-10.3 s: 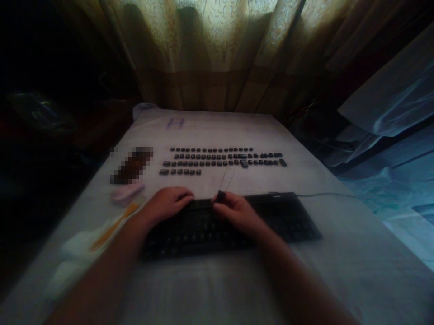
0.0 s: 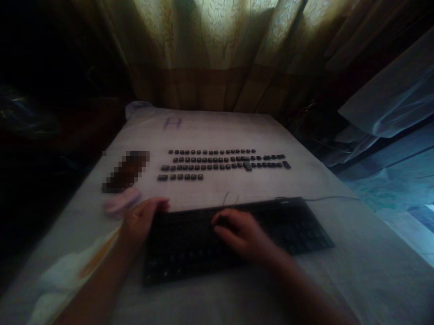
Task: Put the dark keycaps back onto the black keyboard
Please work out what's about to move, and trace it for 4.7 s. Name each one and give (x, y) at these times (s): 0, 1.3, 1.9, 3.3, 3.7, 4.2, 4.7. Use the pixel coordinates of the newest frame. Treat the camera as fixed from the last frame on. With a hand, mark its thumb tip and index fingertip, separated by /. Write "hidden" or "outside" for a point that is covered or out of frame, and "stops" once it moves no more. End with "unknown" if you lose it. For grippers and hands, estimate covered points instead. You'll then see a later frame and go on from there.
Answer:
wire keycap puller with black handle: (222, 219) (231, 215) (226, 235) (251, 194) (218, 221) (216, 223) (214, 226)
dark keycap: hidden hidden (207, 243) (182, 192) (184, 190) (203, 206) (213, 174)
left hand: (155, 199)/(165, 203) (170, 210)/(177, 209) (209, 257)/(206, 233) (184, 199)/(184, 195) (185, 195)/(186, 191) (202, 210)/(210, 204) (154, 190)/(161, 191)
right hand: (216, 229)/(212, 227) (219, 224)/(217, 229) (220, 238)/(213, 238) (248, 196)/(246, 190) (225, 229)/(222, 228) (204, 214)/(197, 207) (214, 177)/(211, 173)

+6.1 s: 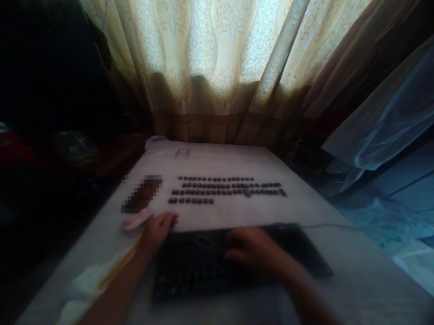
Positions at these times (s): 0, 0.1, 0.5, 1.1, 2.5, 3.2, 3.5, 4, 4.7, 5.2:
wire keycap puller with black handle: (224, 249) (227, 249) (227, 248) (241, 224) (231, 240) (246, 235) (245, 240) (244, 251) hidden hidden
dark keycap: hidden hidden hidden hidden hidden (227, 252) (223, 252) (216, 244) (218, 246) (221, 220)
left hand: (173, 213)/(177, 217) (173, 213)/(177, 217) (174, 212)/(179, 217) (175, 207)/(177, 218) (179, 213)/(181, 221) (226, 266)/(223, 249) (226, 259)/(226, 251) (215, 247)/(215, 237) (216, 251)/(220, 236) (197, 236)/(200, 221)
right hand: (231, 253)/(227, 247) (234, 263)/(229, 252) (234, 260)/(224, 251) (235, 240)/(233, 238) (226, 252)/(225, 250) (237, 243)/(236, 242) (235, 247)/(233, 245) (246, 240)/(234, 239) (221, 252)/(217, 244) (225, 225)/(220, 221)

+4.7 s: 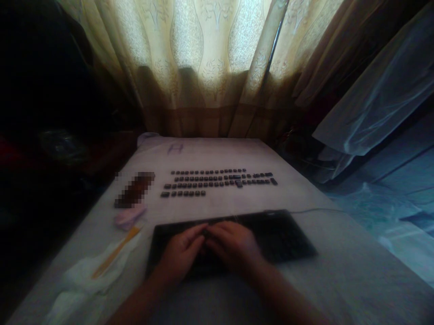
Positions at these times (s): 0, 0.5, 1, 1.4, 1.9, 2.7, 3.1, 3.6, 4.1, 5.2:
dark keycap: (206, 234) (210, 210) (209, 193) stops
left hand: (204, 238)/(210, 225) (186, 226)/(189, 212) (154, 208)/(158, 205) (155, 208)/(159, 205) (156, 208)/(160, 206) (159, 210)/(163, 210) (158, 210)/(164, 210) (163, 213)/(169, 209) (162, 212)/(167, 211) (162, 211)/(164, 210)
right hand: (209, 239)/(205, 232) (214, 214)/(209, 211) (213, 195)/(211, 195) (212, 195)/(210, 196) (221, 193)/(218, 191) (210, 193)/(209, 195) (215, 186)/(212, 181) (236, 162)/(242, 154) (222, 182)/(215, 180) (226, 225)/(225, 224)

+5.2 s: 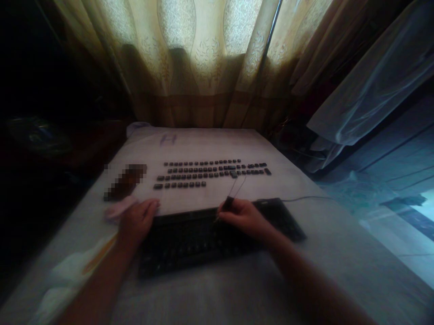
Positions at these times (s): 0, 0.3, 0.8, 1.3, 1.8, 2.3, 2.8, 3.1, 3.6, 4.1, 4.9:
wire keycap puller with black handle: (228, 204) (223, 212) (216, 224) (218, 223) (229, 213) (233, 208) (236, 213) (258, 215) hidden hidden hidden
dark keycap: hidden hidden hidden hidden hidden hidden hidden hidden hidden (212, 229) (208, 183)
right hand: (219, 216)/(219, 215) (217, 225)/(216, 226) (213, 233)/(212, 235) (214, 229)/(215, 237) (221, 220)/(221, 226) (226, 216)/(224, 220) (239, 219)/(230, 211) (259, 223)/(251, 212) (217, 238)/(214, 238) (216, 233)/(213, 237) (209, 184)/(208, 185)

